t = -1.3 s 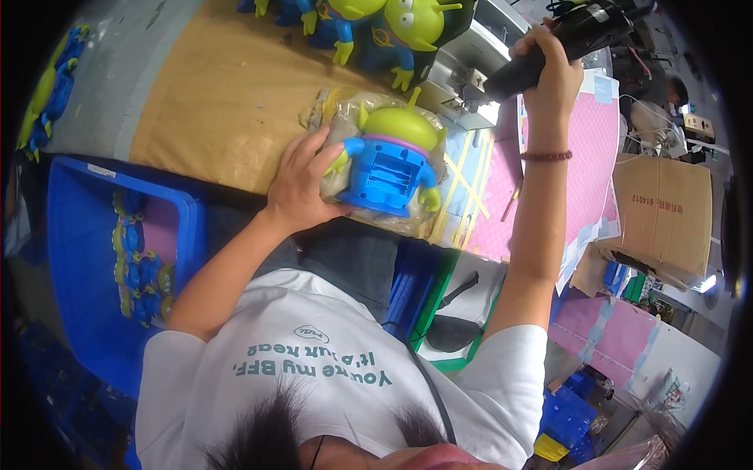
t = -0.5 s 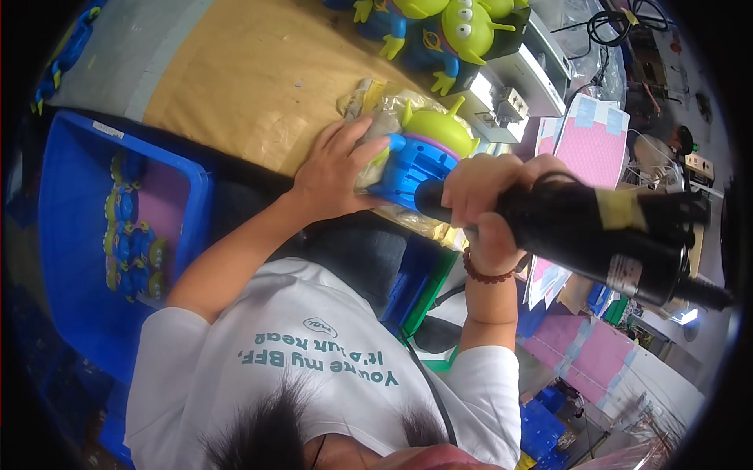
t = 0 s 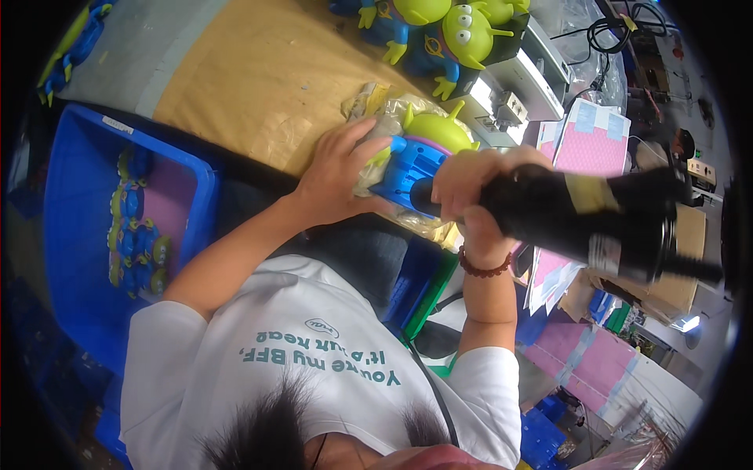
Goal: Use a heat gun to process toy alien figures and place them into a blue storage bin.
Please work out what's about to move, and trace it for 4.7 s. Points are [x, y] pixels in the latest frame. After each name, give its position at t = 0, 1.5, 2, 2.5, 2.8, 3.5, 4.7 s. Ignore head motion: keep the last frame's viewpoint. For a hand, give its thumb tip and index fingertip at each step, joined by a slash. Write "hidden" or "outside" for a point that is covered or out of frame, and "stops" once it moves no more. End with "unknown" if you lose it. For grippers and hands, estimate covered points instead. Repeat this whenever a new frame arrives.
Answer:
black electric screwdriver: [559, 215] [555, 189] [555, 164] [562, 189] [549, 194] [628, 196] [596, 178]
green and blue alien toy: [151, 246] [151, 246] [151, 246] [149, 243] [172, 232] [399, 141] [428, 152]
left hand: [386, 198]/[388, 144] [110, 12]/[101, 21] [112, 256]/[110, 260] [155, 225]/[138, 248] [184, 217]/[156, 224] [394, 209]/[374, 138] [421, 202]/[454, 191]
right hand: [453, 207]/[494, 157] [570, 170]/[564, 179] [558, 142]/[555, 151] [576, 158]/[573, 169] [561, 166]/[558, 177] [607, 165]/[609, 161] [535, 159]/[567, 119]

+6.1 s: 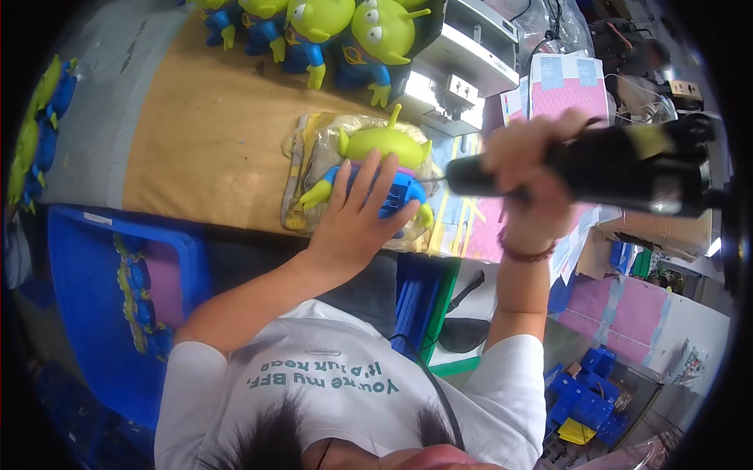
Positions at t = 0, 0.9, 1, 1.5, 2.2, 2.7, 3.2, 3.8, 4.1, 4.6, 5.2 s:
black electric screwdriver: [588, 168] [538, 143] [531, 138] [449, 157] [447, 139] [566, 151] [529, 58] [563, 225] [549, 268] [550, 268] [549, 51]
left hand: [391, 230]/[415, 205] [333, 195]/[330, 162] [334, 196]/[331, 162] [334, 202]/[332, 165] [336, 203]/[330, 166] [338, 228]/[321, 168] [341, 230]/[319, 174] stops
right hand: [515, 162]/[554, 111] [515, 126]/[526, 33] [485, 129]/[514, 36] [396, 198]/[431, 113] [393, 185]/[434, 107] [460, 156]/[517, 66] [502, 42]/[497, 47] [495, 217]/[508, 183] [441, 252]/[467, 244] [451, 276]/[487, 236] [509, 40]/[503, 48]

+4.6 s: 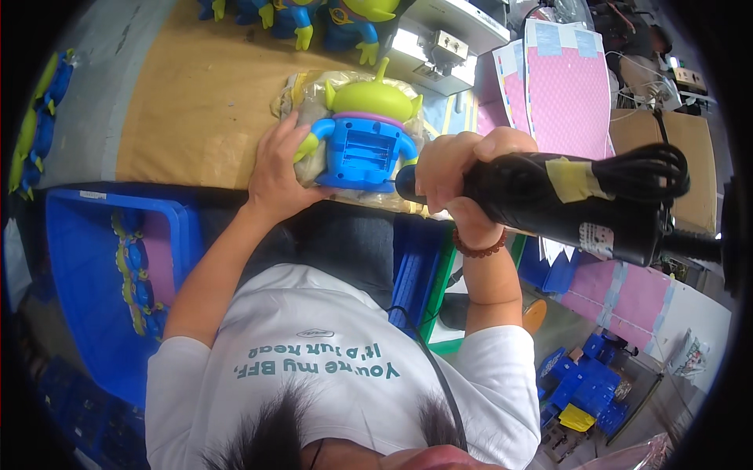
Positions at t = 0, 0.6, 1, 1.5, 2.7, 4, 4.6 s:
black electric screwdriver: [547, 197] outside [549, 74] [494, 143] [553, 138] [516, 111] [521, 105]
green and blue alien toy: [365, 135] [369, 138] [366, 135] [361, 133] [307, 114] hidden hidden
left hand: [336, 186]/[305, 127] [335, 188]/[306, 129] [336, 187]/[305, 127] [341, 185]/[311, 124] [259, 123]/[260, 119] [82, 265]/[74, 278] [173, 305]/[165, 329]
right hand: [436, 211]/[471, 160] outside [517, 58]/[503, 49] [361, 162]/[375, 112] [555, 123]/[551, 106] [507, 75]/[508, 81] [511, 57]/[513, 63]

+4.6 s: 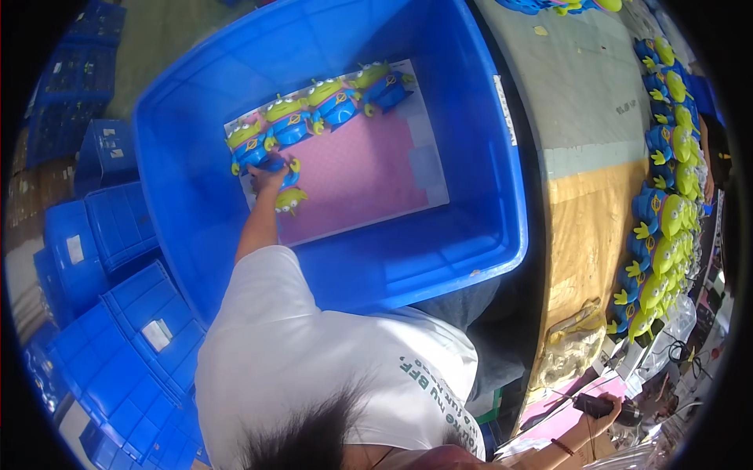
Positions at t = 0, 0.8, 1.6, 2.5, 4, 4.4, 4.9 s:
black electric screwdriver: [605, 409] [628, 429] [631, 426] [615, 430] [634, 423] [634, 417] [630, 414]
green and blue alien toy: [282, 182] [582, 361] [571, 348] [564, 352] [576, 359] [574, 357] [570, 359]
left hand: [288, 170]/[248, 165] [566, 382]/[592, 387] [547, 372]/[571, 384] [562, 381]/[575, 382] [571, 346]/[587, 337] stops
right hand: [623, 397]/[620, 396] [635, 415]/[643, 415] [634, 414]/[636, 410] [604, 419]/[619, 419] [640, 415]/[657, 400] [633, 401]/[651, 391] [618, 403]/[634, 401]

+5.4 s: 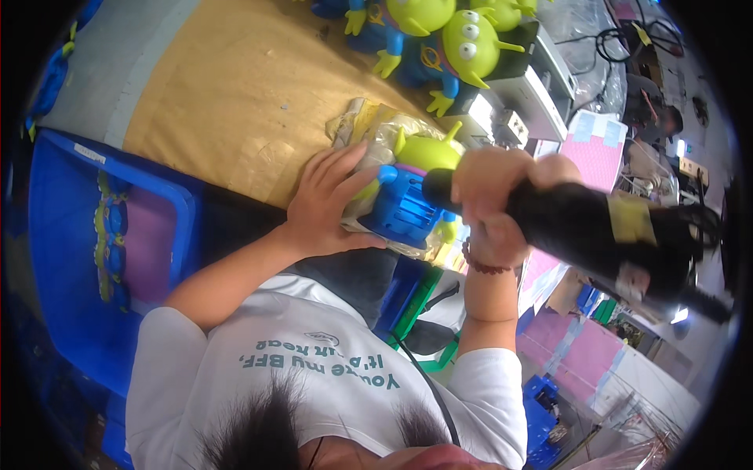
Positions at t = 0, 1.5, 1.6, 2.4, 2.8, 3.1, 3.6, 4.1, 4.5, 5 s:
black electric screwdriver: [571, 229] [592, 285] [583, 293] [573, 298] [622, 144] [612, 161] [581, 298] [546, 314] [558, 257] [591, 244]
green and blue alien toy: [413, 190] [405, 170] [404, 172] [404, 172] [407, 180] [405, 177] [412, 175] [413, 179] [408, 176] [373, 91]
left hand: [383, 233]/[378, 166] [374, 220]/[374, 166] [374, 221]/[374, 167] [372, 219]/[375, 169] [371, 223]/[375, 170] [371, 223]/[373, 169] [375, 224]/[380, 170] [379, 227]/[381, 174] [375, 208]/[371, 169] [286, 103]/[297, 104]
right hand: [482, 220]/[520, 181] [542, 261]/[563, 245] [528, 275]/[563, 248] [507, 289]/[548, 273] [597, 122]/[595, 120] [601, 139]/[597, 125] [518, 283]/[582, 210] [450, 314]/[505, 253] [458, 250]/[511, 210] [613, 239]/[610, 223]

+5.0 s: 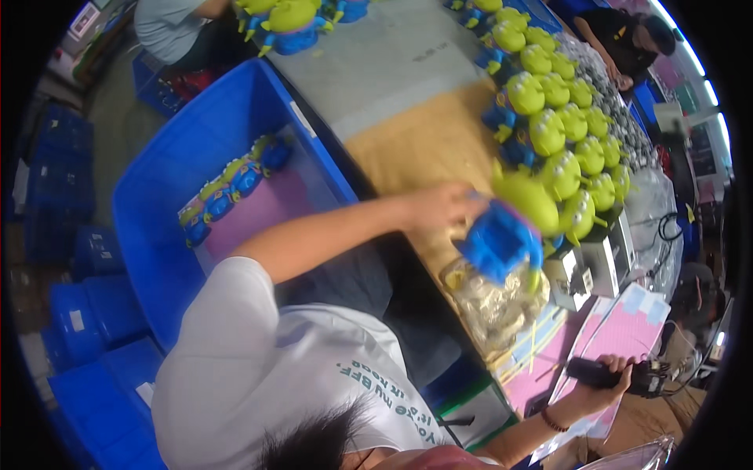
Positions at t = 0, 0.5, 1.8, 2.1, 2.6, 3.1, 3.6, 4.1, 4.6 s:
black electric screwdriver: [612, 376] [588, 362] [597, 341] [585, 332] [582, 352] [651, 301] [633, 330] [616, 348] [609, 359]
green and blue alien toy: [512, 226] [364, 10] [381, 29] [381, 29] hidden hidden hidden hidden hidden
green and blue alien toy: [271, 153] hidden [277, 154] [279, 162] [385, 202] [523, 301] stops
left hand: [482, 204]/[479, 209] [354, 20]/[346, 21] [287, 159]/[262, 171] [276, 162]/[288, 168] [325, 231]/[421, 222] [502, 291]/[515, 311] [470, 341]/[505, 342] [496, 325]/[518, 331] [497, 328]/[517, 328]
right hand: [629, 372]/[630, 361] [602, 352]/[596, 355] [613, 331]/[610, 338] [596, 316]/[592, 324] [596, 349]/[601, 341] [644, 283]/[653, 279] [634, 314]/[648, 289] [584, 320]/[600, 312] [567, 334]/[595, 322]

